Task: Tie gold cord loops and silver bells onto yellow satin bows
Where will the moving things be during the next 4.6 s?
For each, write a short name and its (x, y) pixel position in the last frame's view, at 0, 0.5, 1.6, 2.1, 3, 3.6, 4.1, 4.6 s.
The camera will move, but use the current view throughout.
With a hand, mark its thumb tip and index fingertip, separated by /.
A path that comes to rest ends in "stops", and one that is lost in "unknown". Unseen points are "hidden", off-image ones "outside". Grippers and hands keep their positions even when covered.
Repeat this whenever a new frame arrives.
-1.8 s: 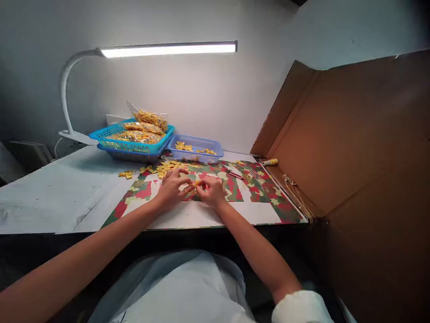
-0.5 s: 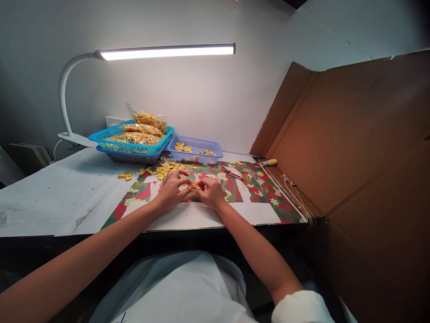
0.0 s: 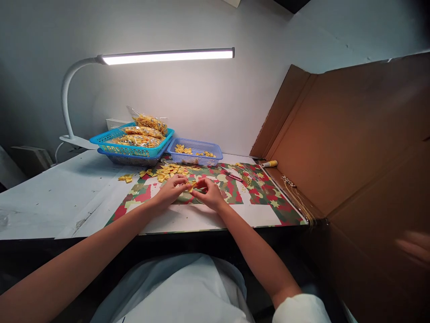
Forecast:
left hand: (193, 183)/(189, 190) (192, 182)/(187, 189) (195, 189)/(193, 193) (195, 192)/(192, 195) (194, 195)/(191, 201) stops
right hand: (190, 192)/(197, 187) (194, 185)/(197, 192) (192, 191)/(198, 200) (196, 191)/(199, 198) stops

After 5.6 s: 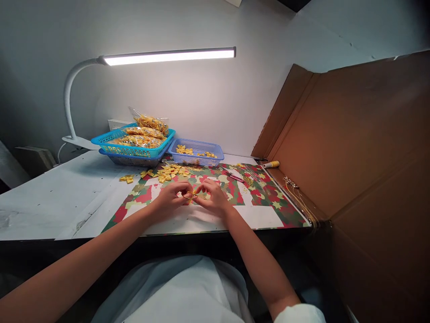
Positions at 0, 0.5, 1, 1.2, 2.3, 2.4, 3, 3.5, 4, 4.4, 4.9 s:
yellow satin bow with silver bell and gold cord: (193, 195) (194, 191) (194, 186) (192, 187) (147, 182) (142, 181) (175, 190) (187, 183) (197, 171) (198, 177) (198, 178)
right hand: (191, 199)/(197, 197) (195, 190)/(198, 191) (189, 190)/(192, 194) (188, 190)/(193, 197) (228, 163)/(225, 163) (231, 164)/(226, 164) (202, 193)/(202, 196) (203, 185)/(203, 188) (202, 172)/(201, 175) (204, 179)/(202, 182) (205, 179)/(203, 180)

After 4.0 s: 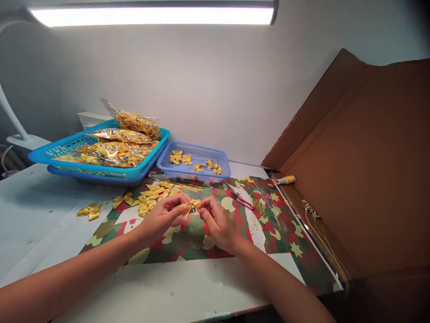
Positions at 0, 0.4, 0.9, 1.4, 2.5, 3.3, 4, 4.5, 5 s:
left hand: (192, 207)/(186, 215) (195, 208)/(186, 221) (192, 209)/(185, 220) (188, 217)/(187, 222) (195, 213)/(186, 224) (193, 212)/(184, 222) stops

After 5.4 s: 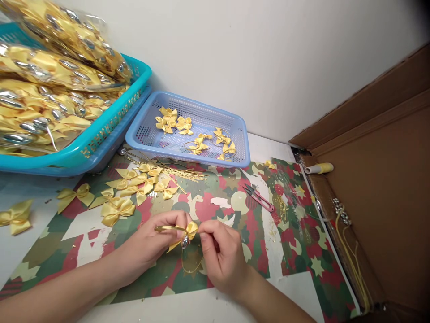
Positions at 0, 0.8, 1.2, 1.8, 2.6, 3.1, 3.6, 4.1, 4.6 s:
yellow satin bow with silver bell and gold cord: (189, 231) (190, 233) (191, 233) (192, 229) (193, 224) stops
left hand: (188, 232)/(172, 240) (193, 229)/(174, 237) (192, 230)/(177, 238) (196, 228)/(185, 235) (196, 219)/(185, 231) (196, 221)/(186, 230) (197, 222)/(184, 232) stops
right hand: (206, 234)/(197, 242) (209, 230)/(191, 238) (204, 225)/(195, 240) (201, 223)/(198, 235) (201, 222)/(197, 229) (207, 222)/(200, 229) (210, 223)/(201, 231) (210, 225)/(200, 236) (201, 219)/(198, 229)

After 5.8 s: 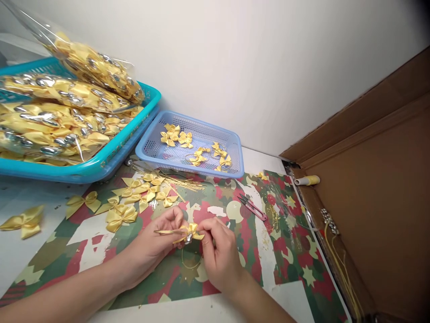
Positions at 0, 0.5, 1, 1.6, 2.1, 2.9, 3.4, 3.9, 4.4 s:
left hand: (196, 227)/(175, 231) (196, 233)/(180, 238) (195, 235)/(193, 232) (195, 234)/(183, 241) (196, 238)/(194, 231) (197, 234)/(198, 231) (196, 233)/(198, 230) (195, 230)/(195, 222) (196, 232)/(195, 227)

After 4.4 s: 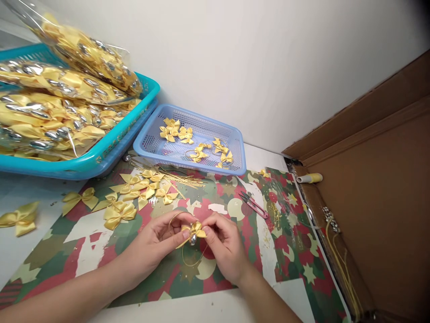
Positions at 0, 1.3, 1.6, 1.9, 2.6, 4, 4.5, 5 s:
left hand: (197, 230)/(196, 225) (195, 234)/(193, 233) (195, 237)/(193, 232) (195, 237)/(193, 231) (196, 234)/(192, 228) (195, 230)/(191, 231) (196, 232)/(190, 231) (197, 233)/(191, 235)

